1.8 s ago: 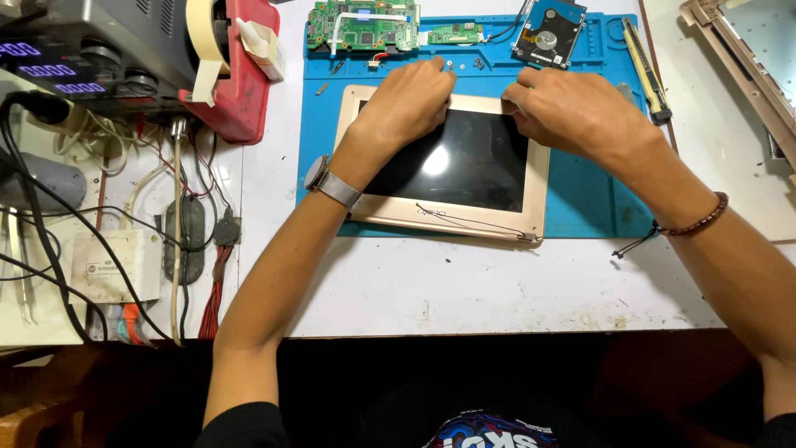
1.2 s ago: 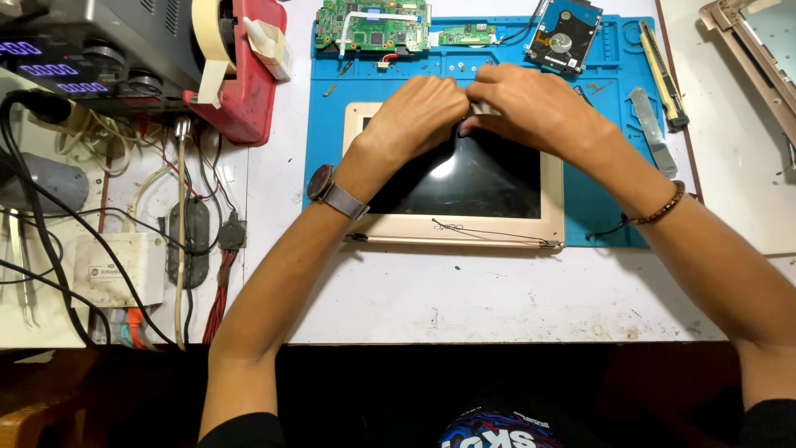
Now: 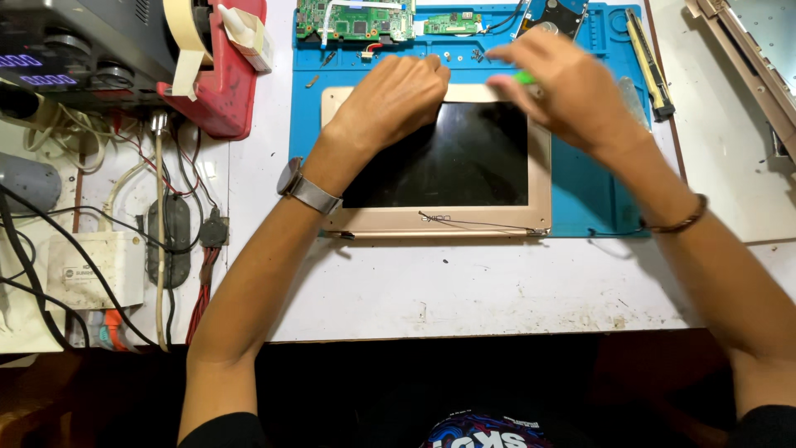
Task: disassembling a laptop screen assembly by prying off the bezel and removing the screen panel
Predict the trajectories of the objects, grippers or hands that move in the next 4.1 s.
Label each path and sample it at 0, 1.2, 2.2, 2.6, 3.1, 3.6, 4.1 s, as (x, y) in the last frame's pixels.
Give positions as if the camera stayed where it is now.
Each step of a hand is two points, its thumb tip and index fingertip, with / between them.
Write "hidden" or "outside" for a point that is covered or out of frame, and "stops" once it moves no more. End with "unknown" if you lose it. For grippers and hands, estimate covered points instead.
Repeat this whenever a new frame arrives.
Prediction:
rose-gold laptop screen assembly: (435, 159) (449, 129) (445, 99) (441, 97) (442, 109) (444, 120) (444, 119)
green plastic pry tool: (527, 78) (520, 92) outside (515, 149) (485, 189) (489, 198) (484, 189)
left hand: (423, 79)/(424, 93) (451, 110)/(483, 93) (458, 36)/(463, 20) (460, 48)/(461, 15) (461, 80)/(471, 32) (468, 80)/(472, 45) (453, 86)/(464, 44)
right hand: (491, 82)/(492, 60) (535, 121)/(532, 102) outside (526, 140)/(461, 78) (491, 183)/(458, 87) stops

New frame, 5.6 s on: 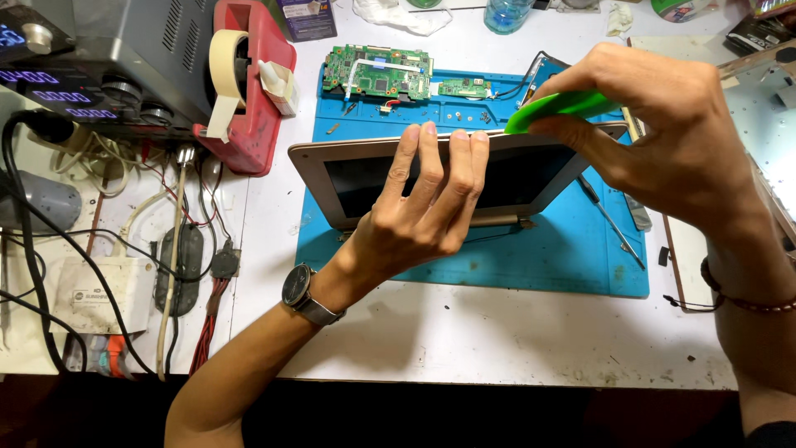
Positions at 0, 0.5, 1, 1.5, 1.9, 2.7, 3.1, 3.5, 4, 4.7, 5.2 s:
rose-gold laptop screen assembly: (448, 179) (448, 181) (447, 178) (448, 178) (453, 171) (463, 178) (455, 179) (452, 176) (444, 172) (443, 170) (441, 160)
green plastic pry tool: (562, 108) (537, 94) (536, 118) (564, 104) (681, 89) (655, 138) (624, 167) (604, 184) (576, 201) (574, 200) (577, 212)
left hand: (464, 160)/(481, 134) (469, 161)/(481, 135) (462, 168)/(475, 138) (464, 157)/(478, 130) (468, 143)/(478, 123) (609, 130)/(622, 128) (563, 146)/(610, 137) (549, 153)/(596, 141) (551, 133)/(573, 122) (538, 129)/(560, 107) (529, 101)/(516, 104)
right hand: (528, 128)/(529, 108) (525, 131)/(537, 81) (510, 132)/(531, 109) (541, 127)/(557, 96) (640, 107)/(682, 82) (621, 144)/(659, 146) (594, 172)/(625, 176) (575, 191)/(599, 195) (553, 210)/(572, 212) (550, 213)/(557, 211) (561, 232)/(571, 230)

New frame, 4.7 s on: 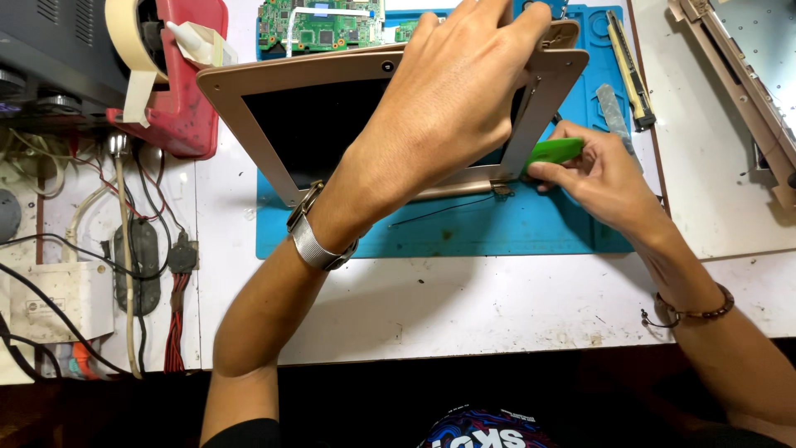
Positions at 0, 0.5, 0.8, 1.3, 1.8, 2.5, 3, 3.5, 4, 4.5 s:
rose-gold laptop screen assembly: (393, 134) (389, 123) (407, 156) (417, 176) (416, 179) (420, 173) (403, 191) (394, 203) (382, 185) (387, 188)
green plastic pry tool: (553, 152) (556, 167) (568, 187) (558, 198) (558, 198) (556, 195) (595, 197) (551, 40) (293, 102) (218, 91)
left hand: (498, 73)/(521, 43) (486, 38)/(468, 45) (492, 81)/(503, 65) (505, 119)/(504, 113) (356, 117)/(347, 95) (459, 118)/(450, 105) (463, 143)/(466, 130) (462, 186)/(464, 188) (441, 198)/(470, 208) (440, 196)/(478, 209)
right hand: (528, 169)/(536, 167) (538, 192)/(550, 188) (553, 208)/(542, 194) (535, 219)/(536, 198) (537, 219)/(538, 195) (536, 214)/(538, 187) (564, 210)/(576, 198) (517, 94)/(533, 39) (276, 140)/(294, 115) (224, 127)/(242, 94)

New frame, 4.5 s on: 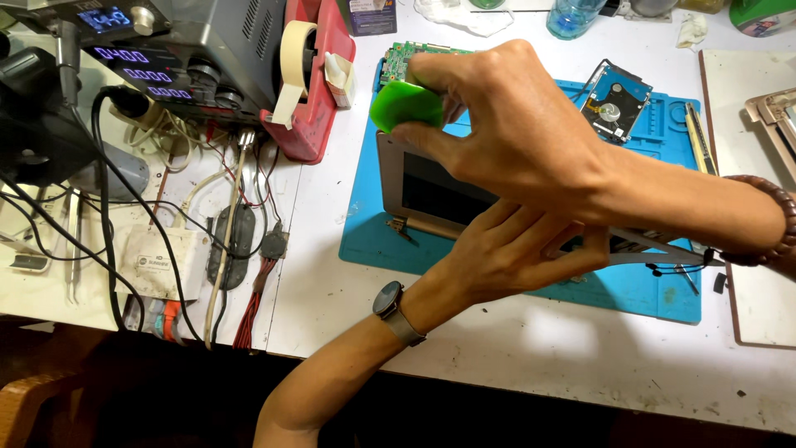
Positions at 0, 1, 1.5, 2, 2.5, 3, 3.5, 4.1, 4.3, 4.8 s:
rose-gold laptop screen assembly: (512, 209) (545, 197) (548, 187) (543, 204) (547, 196) (517, 182) (518, 179) (484, 221) (462, 235) (470, 263)
green plastic pry tool: (407, 108) (432, 46) outside outside (762, 204) outside outside (680, 211) (633, 217) (603, 195)
left hand: (564, 222)/(597, 239) (443, 136)/(418, 125) (627, 120)/(654, 117) (633, 226)/(615, 171) (608, 210)/(610, 138) (552, 167)/(478, 92) (409, 140)/(387, 158) (536, 114)/(496, 121) (519, 138)/(483, 150) (534, 173)/(511, 185)
right hand: (398, 136)/(426, 113) (440, 75)/(494, 71) (741, 142)/(768, 140) (712, 230)/(715, 212) (635, 208)/(634, 179) (699, 172)/(710, 128) (733, 175)/(777, 133) (650, 226)/(640, 212) (607, 227)/(598, 208) (571, 201)/(571, 191)

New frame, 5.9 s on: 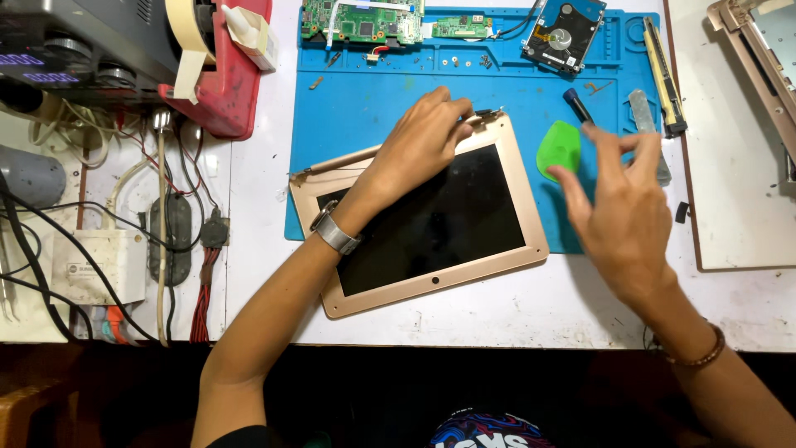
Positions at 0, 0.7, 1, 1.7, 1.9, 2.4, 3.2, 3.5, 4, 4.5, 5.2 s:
left hand: (471, 128)/(467, 128) (495, 166)/(482, 118) (500, 149)/(479, 123) (487, 158)/(470, 122) (441, 168)/(422, 126) (446, 158)/(419, 145) (386, 177)/(350, 167) (382, 181)/(355, 154) (356, 197)/(329, 154) (351, 187)/(325, 161) (345, 185)/(323, 162)
right hand: (550, 171)/(590, 129) (512, 201)/(532, 174) (514, 189)/(537, 170) (513, 187)/(540, 173) (508, 189)/(538, 180) (452, 164)/(442, 123) (432, 165)/(416, 122) (420, 163)/(421, 139) (419, 160)/(419, 135) (384, 174)/(394, 151) (381, 170)/(394, 150)

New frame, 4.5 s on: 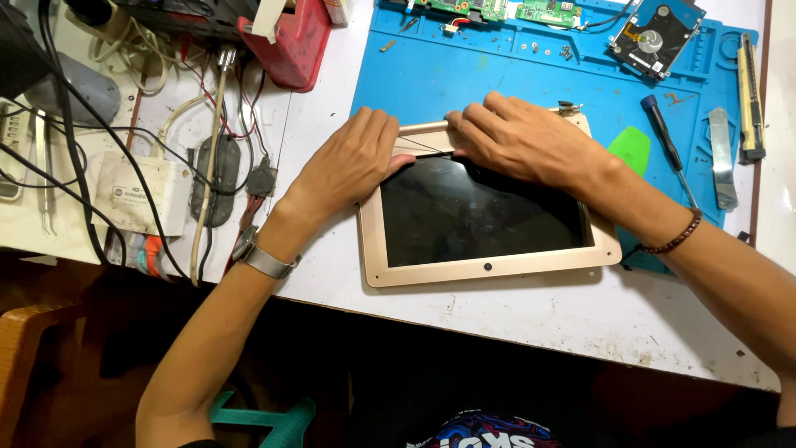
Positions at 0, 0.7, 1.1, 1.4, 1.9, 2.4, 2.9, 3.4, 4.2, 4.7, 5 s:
left hand: (413, 159)/(391, 129) (407, 156)/(388, 129) (389, 177)/(348, 142) (393, 169)/(361, 140) (389, 162)/(359, 147) (413, 139)/(398, 140) (417, 128)/(416, 135) (427, 134)/(419, 135) (552, 130)/(539, 126) (544, 157)/(548, 111) (497, 158)/(497, 123)
right hand: (451, 151)/(465, 129) (453, 145)/(468, 128) (453, 147)/(462, 127) (453, 147)/(452, 120) (456, 151)/(444, 113) (458, 152)/(458, 120) (479, 125)/(480, 123) (505, 95)/(498, 95) (589, 146)/(581, 137) (586, 148)/(598, 124) (587, 144)/(600, 122)

